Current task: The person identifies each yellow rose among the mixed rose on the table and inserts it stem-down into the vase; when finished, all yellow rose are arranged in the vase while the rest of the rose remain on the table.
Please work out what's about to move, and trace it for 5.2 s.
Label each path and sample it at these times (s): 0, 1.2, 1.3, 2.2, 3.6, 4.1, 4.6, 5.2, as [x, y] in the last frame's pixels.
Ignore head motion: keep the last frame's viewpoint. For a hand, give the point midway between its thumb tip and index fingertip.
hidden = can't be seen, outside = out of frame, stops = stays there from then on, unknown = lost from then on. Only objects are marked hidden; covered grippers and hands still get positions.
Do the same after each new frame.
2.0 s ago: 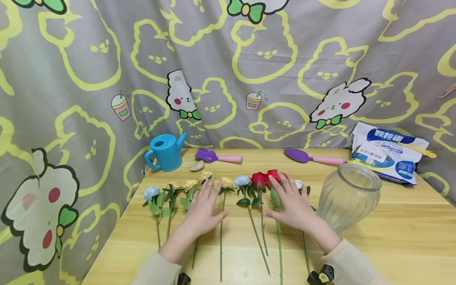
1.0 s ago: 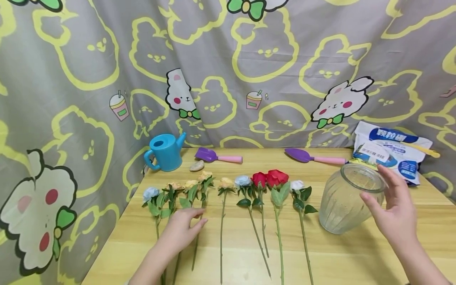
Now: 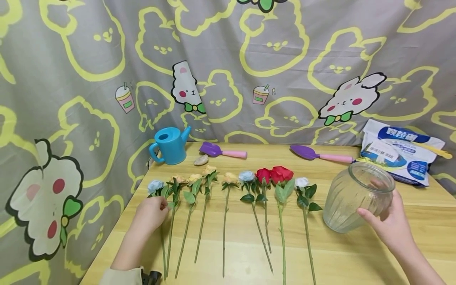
yellow rose: [179, 180] [177, 173] [176, 168] [215, 89] [345, 100] [348, 115] [360, 131] [367, 137]
left hand: [168, 209] [173, 211] [173, 207] [229, 145] [357, 155] [360, 161] [362, 159] [315, 154]

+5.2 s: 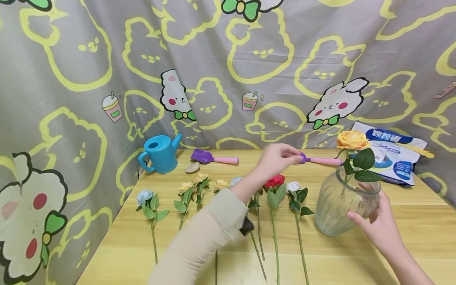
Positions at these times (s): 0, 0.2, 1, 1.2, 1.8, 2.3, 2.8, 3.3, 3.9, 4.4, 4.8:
yellow rose: [186, 187] [186, 187] [186, 187] [186, 187] [185, 188] [181, 178] [192, 132] [226, 79] [284, 57] [306, 105] [320, 116]
left hand: [304, 158] [262, 152] [176, 204] [177, 217] [182, 222] [181, 213] [202, 174] [249, 128] [319, 109] [330, 148] [340, 160]

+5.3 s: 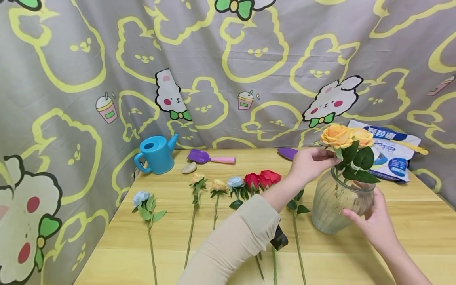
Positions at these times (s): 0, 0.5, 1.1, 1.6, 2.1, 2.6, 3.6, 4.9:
yellow rose: [197, 178] [197, 178] [197, 178] [197, 178] [197, 178] [194, 170] [224, 85] [291, 117]
left hand: [342, 159] [332, 166] [222, 176] [190, 210] [196, 212] [199, 204] [267, 128] [323, 154]

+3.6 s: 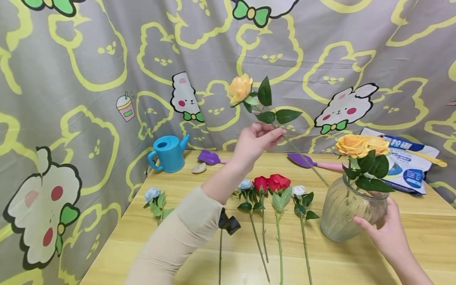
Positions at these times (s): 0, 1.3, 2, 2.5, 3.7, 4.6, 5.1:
yellow rose: [240, 89] [304, 122] [332, 129] [329, 127] [347, 144] stops
left hand: [280, 132] [336, 160] [353, 169] [346, 164] [343, 172] [219, 199] [228, 210]

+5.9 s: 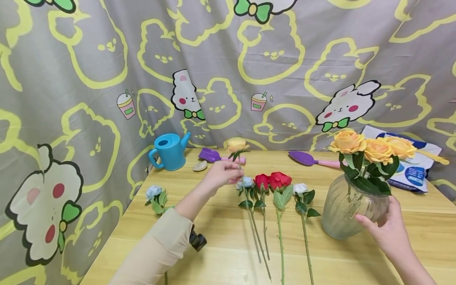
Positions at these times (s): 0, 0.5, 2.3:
yellow rose: [236, 145] [254, 89] hidden
left hand: [244, 173] [278, 123] unknown

